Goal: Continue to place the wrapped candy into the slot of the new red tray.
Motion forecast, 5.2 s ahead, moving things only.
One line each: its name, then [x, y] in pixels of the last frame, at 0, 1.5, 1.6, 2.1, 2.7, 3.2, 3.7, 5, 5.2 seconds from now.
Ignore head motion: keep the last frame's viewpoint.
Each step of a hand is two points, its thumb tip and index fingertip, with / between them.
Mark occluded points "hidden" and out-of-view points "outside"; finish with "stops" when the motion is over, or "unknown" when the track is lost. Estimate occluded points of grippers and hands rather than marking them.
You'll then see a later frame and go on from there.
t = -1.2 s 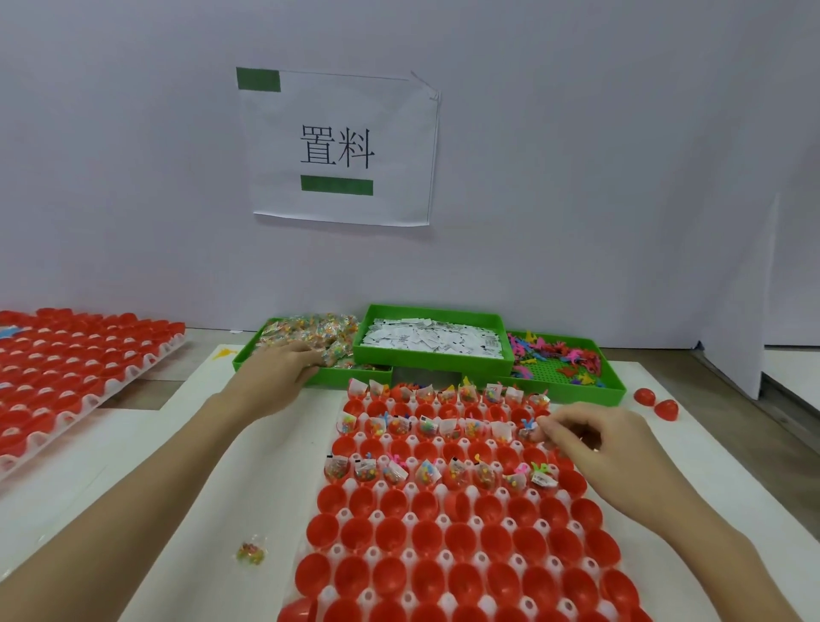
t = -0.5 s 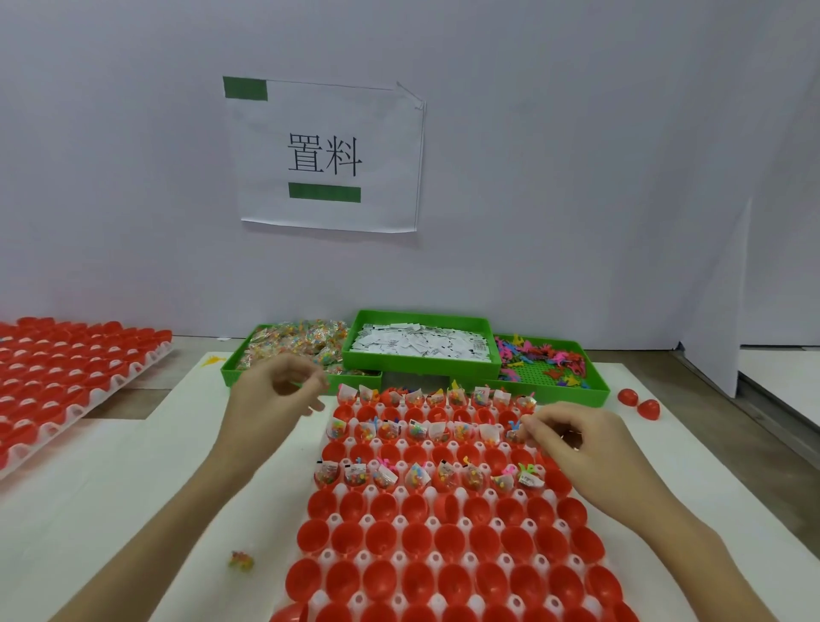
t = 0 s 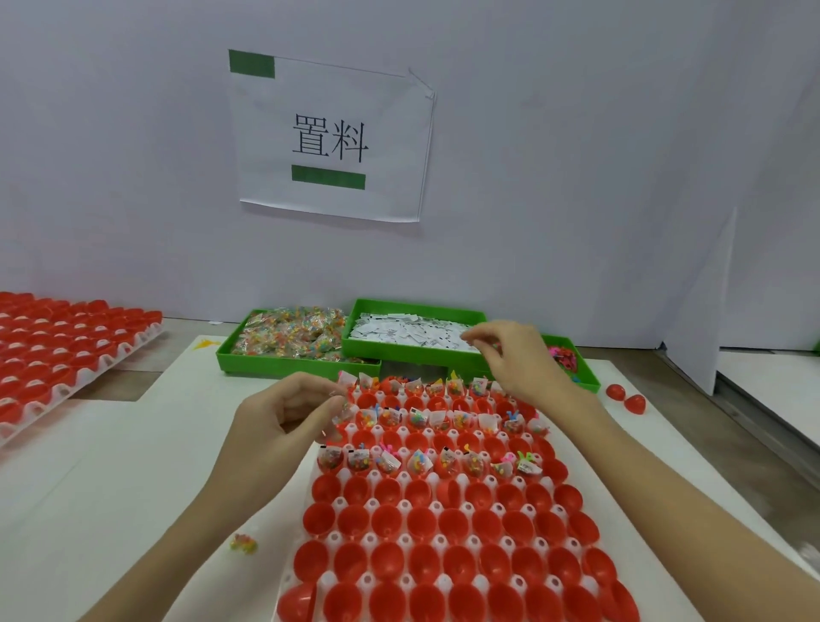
clear-wrapped candy: [343, 403] [340, 411] [340, 411] [341, 411] [348, 414] [379, 423] hidden hidden hidden
small white paper packet: hidden [446, 334] [447, 334] [464, 336] [420, 343] [395, 430] [380, 431] [400, 448] [412, 458]
small red plastic toy: hidden hidden hidden hidden hidden hidden hidden [453, 403] [415, 431]
left hand: [337, 404]/[343, 399] [333, 410]/[339, 404] [335, 411]/[341, 406] [333, 412]/[340, 405] [338, 409]/[342, 405] [382, 428]/[383, 431] [369, 432]/[370, 418] [390, 450]/[397, 432] [403, 459]/[403, 438]
right hand: [477, 341]/[461, 335] [460, 331]/[453, 330] [465, 332]/[455, 329] [462, 325]/[467, 333] [433, 340]/[425, 331] [400, 422]/[398, 418] [497, 347]/[489, 343] [461, 399]/[456, 401] [421, 437]/[419, 443]

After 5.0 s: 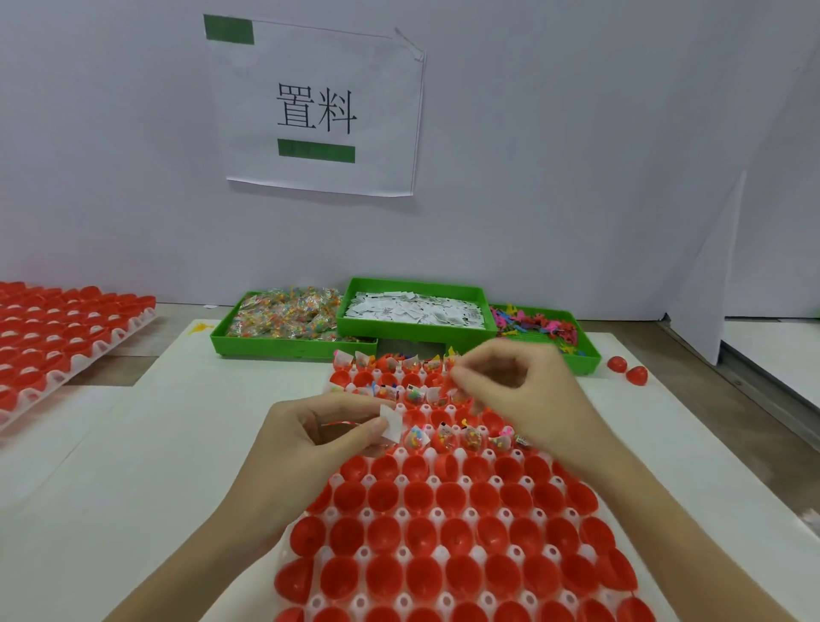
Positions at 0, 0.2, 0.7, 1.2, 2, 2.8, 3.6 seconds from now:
small white paper packet: [391, 423] [403, 432] [419, 447] [559, 417] hidden [551, 454] [568, 445]
small red plastic toy: [447, 377] [409, 407] [425, 423] [560, 396] [552, 429] hidden hidden
left hand: [383, 426]/[390, 408] [396, 435]/[396, 414] [411, 446]/[413, 429] [562, 517]/[553, 460] [608, 528]/[572, 465] [612, 517]/[556, 478] [616, 497]/[577, 471]
right hand: [456, 373]/[451, 375] [415, 413]/[413, 418] [420, 443]/[425, 426] [559, 415]/[555, 403] [555, 443]/[550, 426] [549, 445]/[550, 443] [550, 391]/[563, 417]

